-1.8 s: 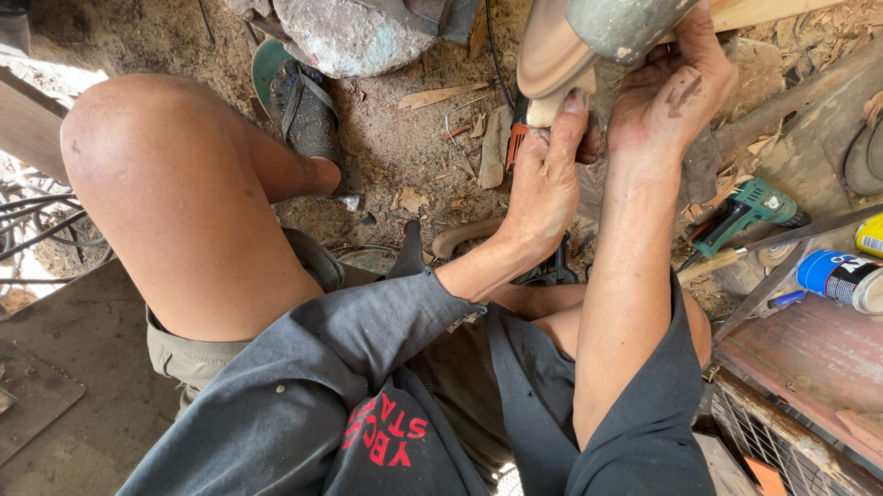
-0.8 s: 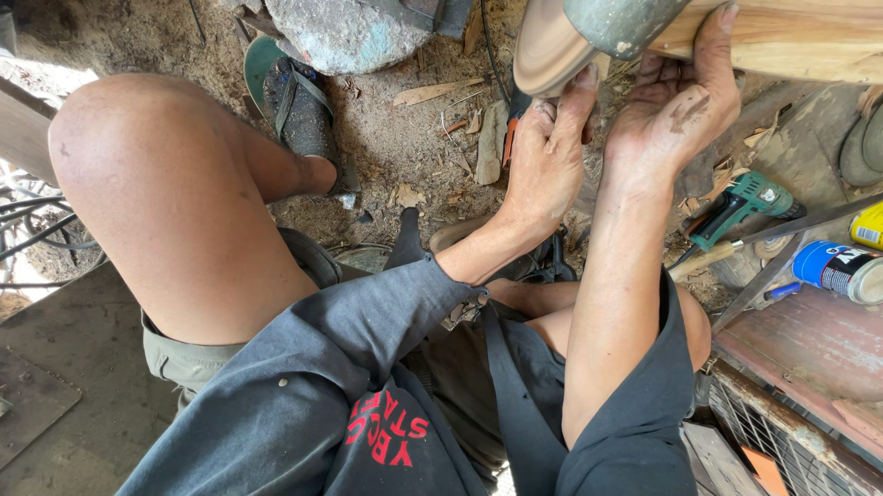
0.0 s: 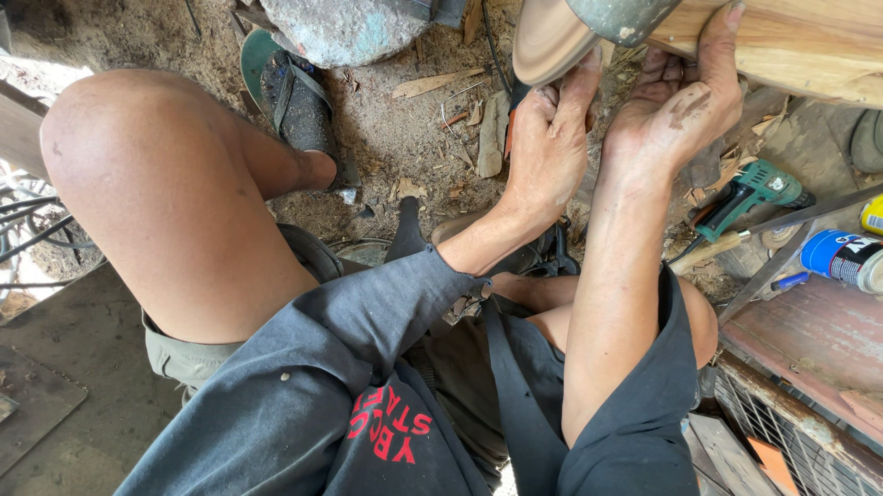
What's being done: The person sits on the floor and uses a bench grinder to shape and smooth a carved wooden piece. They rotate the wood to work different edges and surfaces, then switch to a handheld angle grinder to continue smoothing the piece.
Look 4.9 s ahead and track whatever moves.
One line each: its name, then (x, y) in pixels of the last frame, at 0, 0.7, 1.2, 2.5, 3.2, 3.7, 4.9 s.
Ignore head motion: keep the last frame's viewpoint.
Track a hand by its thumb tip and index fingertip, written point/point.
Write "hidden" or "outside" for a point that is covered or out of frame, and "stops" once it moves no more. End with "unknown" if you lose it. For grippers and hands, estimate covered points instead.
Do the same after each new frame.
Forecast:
carved wooden piece: (756, 47) (751, 22) (756, 22) outside (771, 10) (785, 21) outside
left hand: (590, 63)/(601, 93) (584, 72)/(592, 115) (592, 61)/(594, 112) (574, 96)/(589, 148) (594, 73)/(602, 117) (613, 54)/(615, 95) (600, 93)/(623, 137)
right hand: (743, 24)/(715, 14) (732, 8)/outside (739, 12)/outside outside (746, 2)/outside (773, 8)/outside outside

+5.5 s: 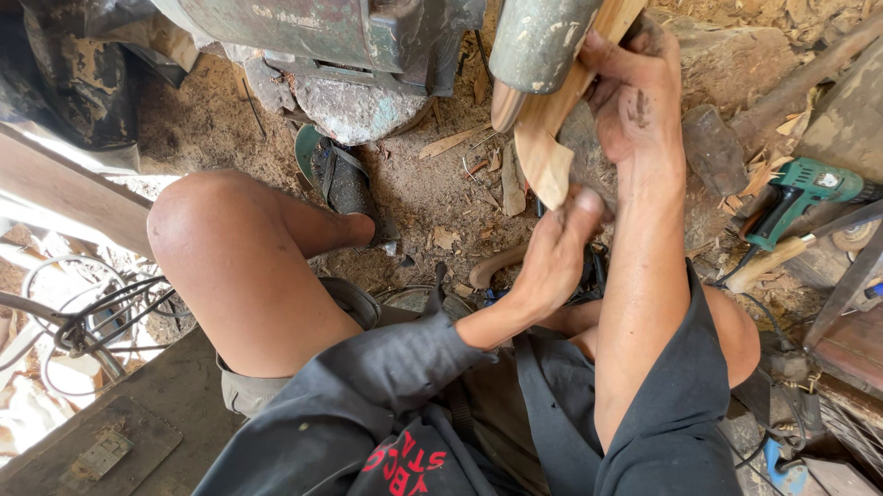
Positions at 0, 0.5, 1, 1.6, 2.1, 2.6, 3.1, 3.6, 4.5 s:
carved wooden piece: (602, 33) (578, 45) (555, 82) (549, 102) (547, 109) (544, 94) (543, 98) (547, 109) (539, 105)
left hand: (589, 203)/(598, 215) (543, 204)/(562, 216) (534, 206)/(555, 223) (536, 175)/(555, 192) (539, 172)/(557, 190) (535, 204)/(557, 222) (530, 191)/(550, 208) (533, 164)/(550, 187) (527, 176)/(544, 196)
right hand: (597, 40)/(605, 12) (571, 82)/(567, 62) (542, 89)/(541, 61) (566, 53)/(561, 36) (568, 50)/(561, 29) (544, 89)/(543, 67) (550, 76)/(546, 52) (580, 48)/(571, 30) (554, 68)/(557, 37)

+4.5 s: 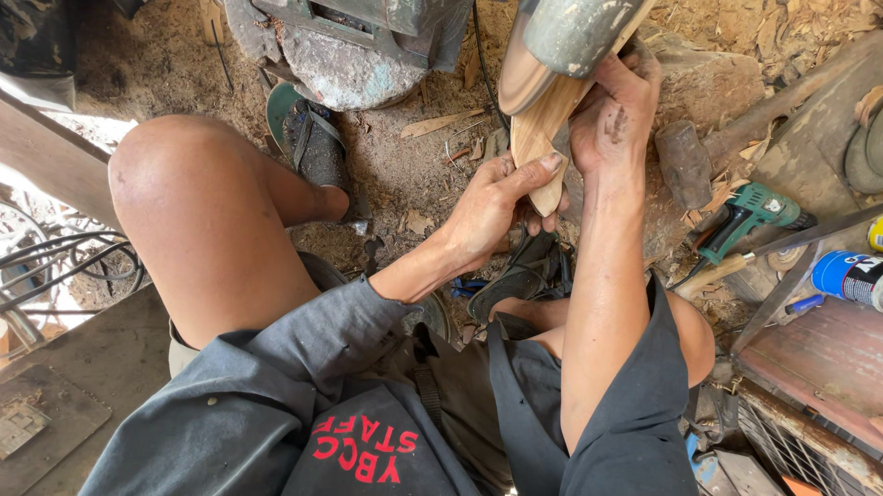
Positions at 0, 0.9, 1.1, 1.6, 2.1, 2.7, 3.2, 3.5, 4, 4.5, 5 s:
carved wooden piece: (574, 85) (679, 80) (681, 86) (660, 77) (615, 53) (580, 79) (624, 64) (655, 89) (627, 56) (589, 77) (583, 78)
left hand: (552, 158)/(563, 182) (579, 186)/(565, 170) (577, 199)/(562, 184) (582, 201)/(565, 190) (551, 176)/(552, 200) (555, 138)/(554, 157) (573, 141)/(564, 153) (577, 185)/(563, 167) (564, 147)/(557, 173) (556, 125)/(555, 153) (558, 149)/(556, 177)
right hand: (596, 48)/(601, 17) (728, 77)/(651, 22) (724, 87)/(648, 30) (688, 85)/(642, 46) (598, 58)/(605, 23) (620, 25)/(621, 7) (676, 28)/(656, 12) (732, 59)/(664, 12) (650, 37)/(638, 16) (636, 17)/(639, 3) (609, 35)/(620, 11)

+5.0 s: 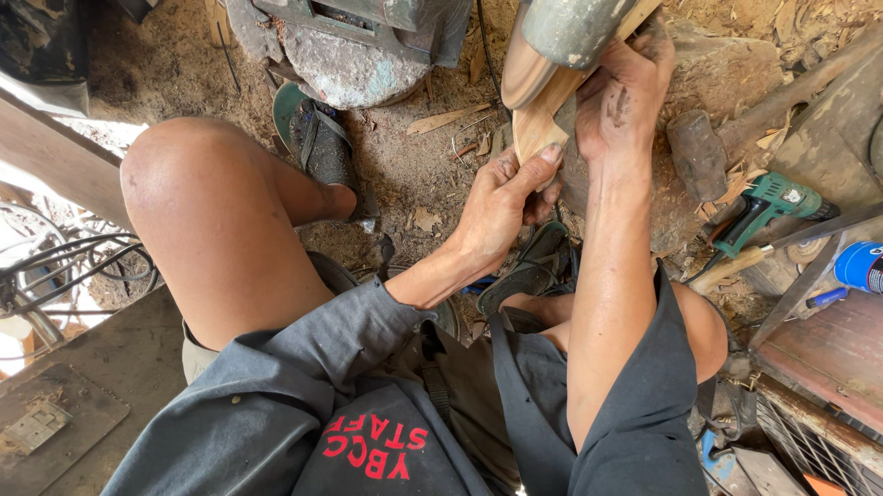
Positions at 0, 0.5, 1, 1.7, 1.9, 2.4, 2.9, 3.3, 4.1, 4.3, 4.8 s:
carved wooden piece: (577, 74) (631, 82) (652, 108) (729, 157) (766, 136) (701, 145) (643, 107) (625, 80) (606, 103) stops
left hand: (552, 148)/(551, 176) (579, 231)/(577, 210) (617, 295)/(613, 243) (611, 373)/(639, 347) (557, 267)/(546, 221) (583, 307)/(570, 267) (554, 231)/(553, 218) (558, 182)/(559, 198) (556, 143)/(549, 187) (561, 134)/(550, 183) (556, 126)/(550, 179)
right hand: (603, 29)/(614, 4) (689, 59)/(634, 61) (723, 105)/(625, 99) (709, 149)/(801, 109) (790, 164)/(780, 116) (779, 136)/(717, 59) (688, 82)/(674, 48) (668, 19)/outside (669, 7)/outside (681, 5)/outside outside

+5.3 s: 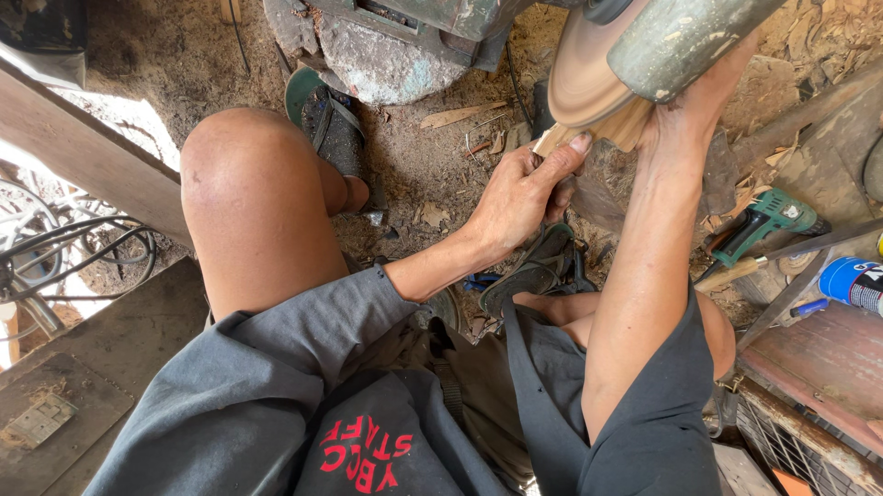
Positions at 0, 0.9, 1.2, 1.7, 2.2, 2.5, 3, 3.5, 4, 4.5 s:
carved wooden piece: (629, 118) (642, 112) (633, 119) (644, 117) (641, 116) (635, 113) (634, 108) (634, 99) (643, 85) (642, 78)
left hand: (581, 141)/(572, 183) (569, 208)/(547, 206) (592, 167)/(571, 205) (602, 139)/(573, 195) (599, 137)/(577, 181) (591, 136)/(580, 175) (591, 196)/(572, 191) (599, 139)/(578, 187) (606, 117)/(592, 160) (592, 135)/(583, 175)
right hand: (717, 14)/outside (718, 106)/(702, 27) (698, 46)/(705, 9) (737, 27)/outside (737, 23)/outside (720, 17)/outside (702, 63)/(675, 34) (680, 21)/outside (676, 10)/outside (663, 13)/outside

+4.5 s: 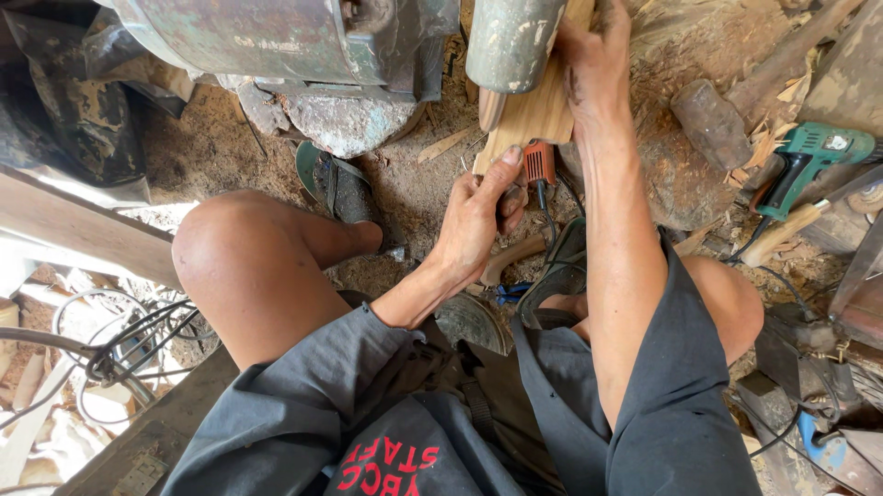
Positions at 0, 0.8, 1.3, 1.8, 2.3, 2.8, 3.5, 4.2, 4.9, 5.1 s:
carved wooden piece: (552, 85) (541, 92) (595, 116) (572, 96) (565, 102) (562, 104) (548, 103) (540, 101) (532, 127) (549, 125)
left hand: (510, 153)/(521, 189) (501, 214)/(512, 244) (524, 263)/(507, 246) (542, 224)/(537, 225) (526, 155)/(526, 193) (524, 144)/(527, 178) (512, 170)/(521, 200) (502, 237)/(507, 260) (500, 279)/(505, 301) (510, 292)/(506, 277)
right hand: (555, 23)/outside (524, 97)/(560, 47) (633, 110)/(573, 92) (592, 69)/(598, 30) (578, 23)/outside (593, 3)/outside (559, 44)/(564, 13) (522, 114)/(565, 63) (519, 165)/(546, 110) (562, 158)/(548, 127)

